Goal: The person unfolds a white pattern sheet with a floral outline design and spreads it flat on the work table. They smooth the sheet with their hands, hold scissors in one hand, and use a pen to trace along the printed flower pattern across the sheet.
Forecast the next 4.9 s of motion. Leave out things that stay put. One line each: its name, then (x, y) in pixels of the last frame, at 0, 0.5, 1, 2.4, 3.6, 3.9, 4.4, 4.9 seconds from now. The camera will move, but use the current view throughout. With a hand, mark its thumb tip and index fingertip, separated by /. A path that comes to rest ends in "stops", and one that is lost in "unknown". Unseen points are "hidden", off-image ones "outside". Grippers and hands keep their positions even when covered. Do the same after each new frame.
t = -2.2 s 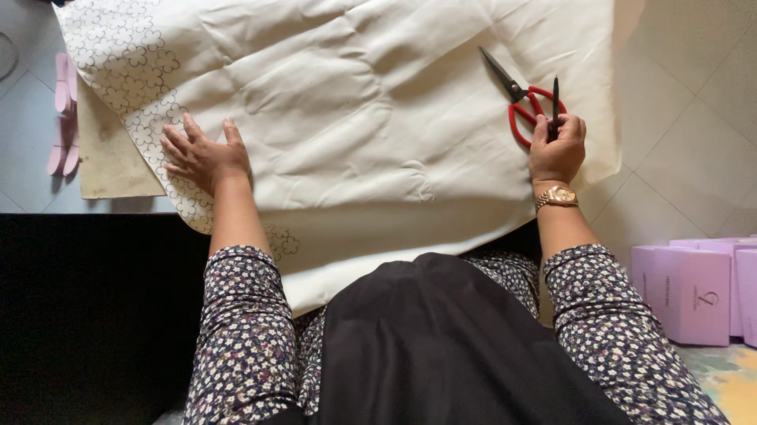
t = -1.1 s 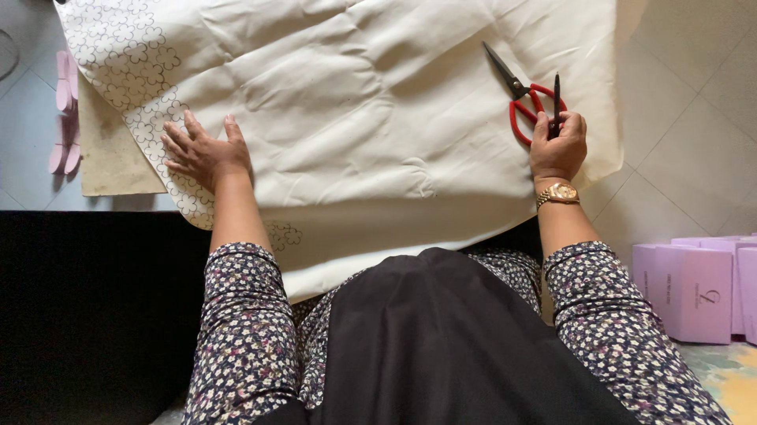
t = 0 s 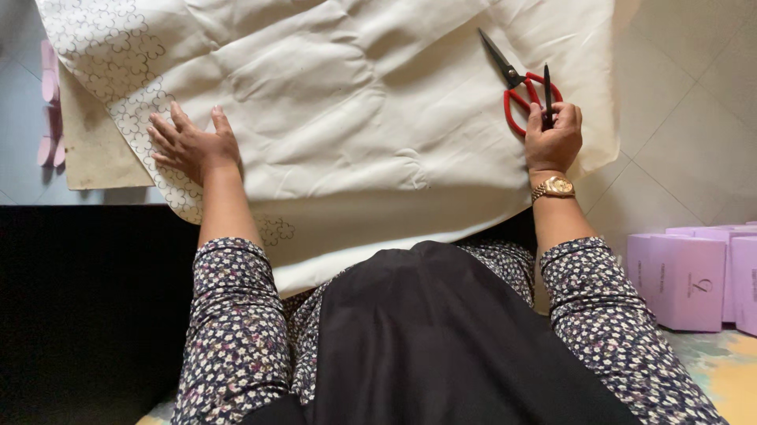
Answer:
white sheet with flower outlines: (349, 116) (349, 116) (357, 141) (356, 155) (364, 138) (363, 127) (385, 96) (417, 94)
red-handled scissors: (517, 83) (517, 83) (517, 83) (517, 83) (547, 120) (602, 147) (743, 179) (573, 27)
black pen: (548, 98) (560, 90) (427, 125) (455, 111) (564, 151) (608, 192) (730, 220) (558, 76)
left hand: (217, 110)/(172, 103) (278, 182)/(234, 171) (222, 208)/(202, 198) (239, 247)/(246, 230) (403, 229)/(404, 223) (408, 226)/(408, 226) (548, 79)/(547, 81) (526, 209)/(549, 190)
right hand: (534, 104)/(549, 111) (547, 97)/(559, 102) (418, 135)/(436, 127) (438, 130)/(450, 122) (542, 139)/(542, 145) (593, 172)/(593, 180) (721, 185)/(715, 197) (549, 79)/(562, 77)

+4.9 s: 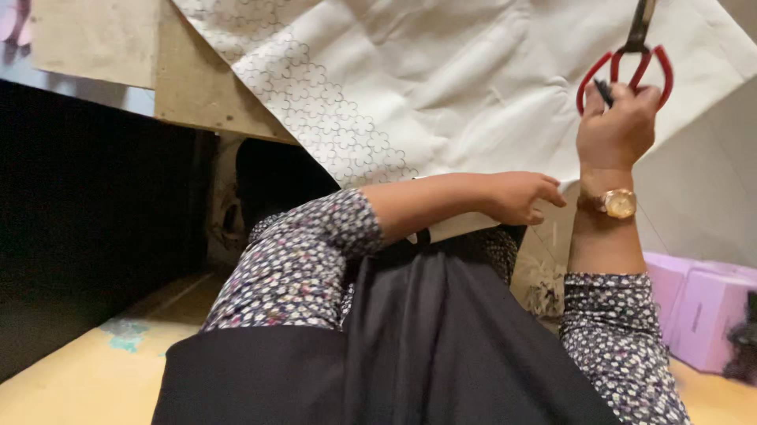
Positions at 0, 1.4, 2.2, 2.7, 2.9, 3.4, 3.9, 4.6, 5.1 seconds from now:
white sheet with flower outlines: (467, 77) (475, 89) (409, 86) (410, 102) (416, 100) (387, 116) (387, 116) (436, 114) (440, 106)
red-handled scissors: (634, 50) (580, 91) (531, 25) (512, 69) (526, 80) (526, 100) (544, 93) stops
black pen: (604, 93) (574, 126) (543, 62) (538, 81) (546, 100) (541, 108) (609, 164) (633, 179) (657, 134)
left hand: (539, 209)/(564, 196) (272, 0)/outside (256, 166)/(247, 161) (290, 174)/(285, 170) (237, 175)/(238, 161) (285, 197)/(294, 180) (311, 184)/(315, 171) (315, 237)/(328, 235) (292, 169)/(284, 156)
right hand: (596, 94)/(608, 95) (568, 120)/(576, 121) (538, 65)/(548, 61) (527, 80)/(538, 83) (537, 96)/(549, 103) (525, 109)/(549, 97) (584, 157)/(604, 180) (612, 177)/(620, 182) (650, 121)/(642, 125)

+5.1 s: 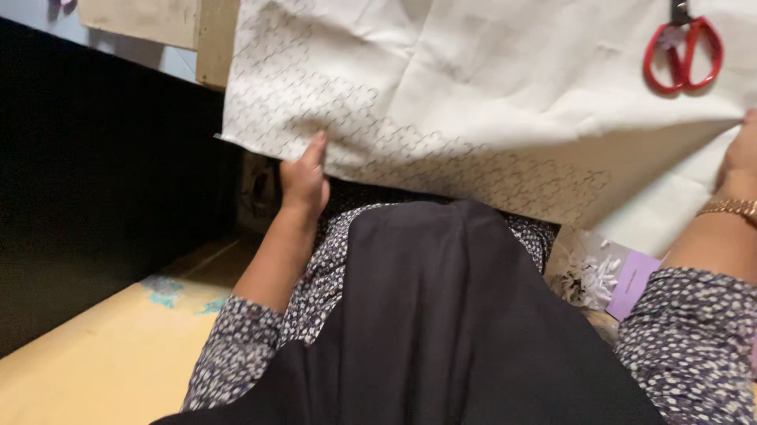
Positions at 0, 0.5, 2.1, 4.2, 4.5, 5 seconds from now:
white sheet with flower outlines: (485, 77) (496, 82) (486, 82) (476, 112) (460, 120) (453, 110)
black pen: (749, 118) (658, 77) (636, 56) (641, 124) (641, 131) (704, 227)
left hand: (321, 137)/(314, 122) (290, 128)/(286, 143) unknown
right hand: (744, 102)/(730, 107) (638, 79)/(658, 76) (620, 57)/(633, 56) (607, 80)/(610, 70) (636, 137)/(648, 127) (678, 204)/(683, 211)

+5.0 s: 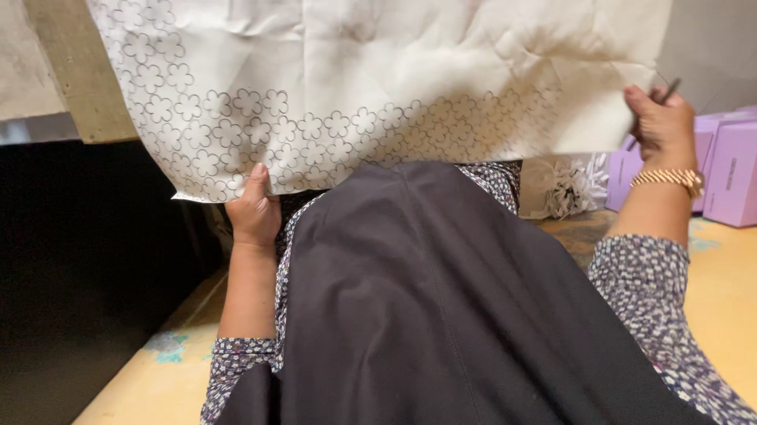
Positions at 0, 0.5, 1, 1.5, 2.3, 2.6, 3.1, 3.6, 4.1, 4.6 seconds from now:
white sheet with flower outlines: (384, 65) (407, 4) outside outside outside outside outside outside (342, 18) (335, 23)
black pen: (665, 97) outside outside outside outside outside outside outside (184, 167) (182, 160)
left hand: (261, 172)/(249, 151) (302, 179)/(309, 185) (306, 182)/(322, 180) (318, 197)/(327, 182) (294, 205)/(296, 182) (309, 221)/(317, 201) (299, 196)/(301, 179) (299, 184)/(300, 171) (272, 179)/(267, 162) (212, 184)/(197, 172)
right hand: (633, 83)/(641, 88) outside outside outside outside outside outside outside (203, 140)/(174, 149) (206, 136)/(176, 142)

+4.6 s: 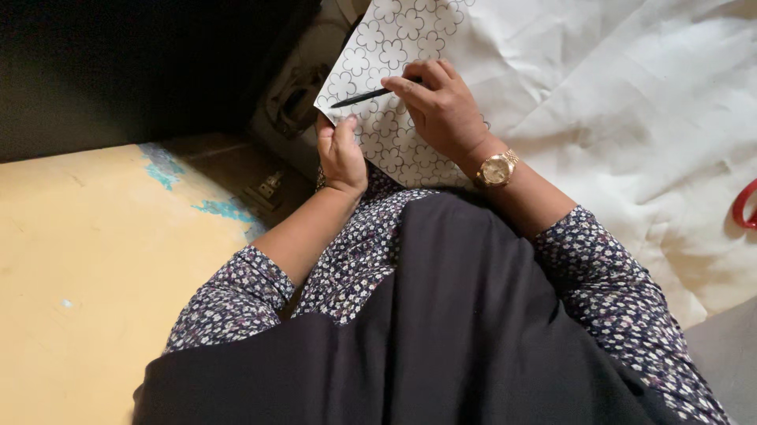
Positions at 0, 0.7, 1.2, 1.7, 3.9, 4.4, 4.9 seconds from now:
white sheet with flower outlines: (568, 118) (583, 108) (721, 41) stops
black pen: (371, 94) (415, 32) outside outside hidden hidden hidden
left hand: (351, 120)/(348, 97) (332, 96)/(322, 80) (364, 78)/(358, 40) (460, 72)/(476, 11) (488, 58)/outside (488, 59)/outside (485, 114)/(482, 29)
right hand: (405, 96)/(386, 80) (446, 46)/(439, 32) (480, 18)/outside outside unknown

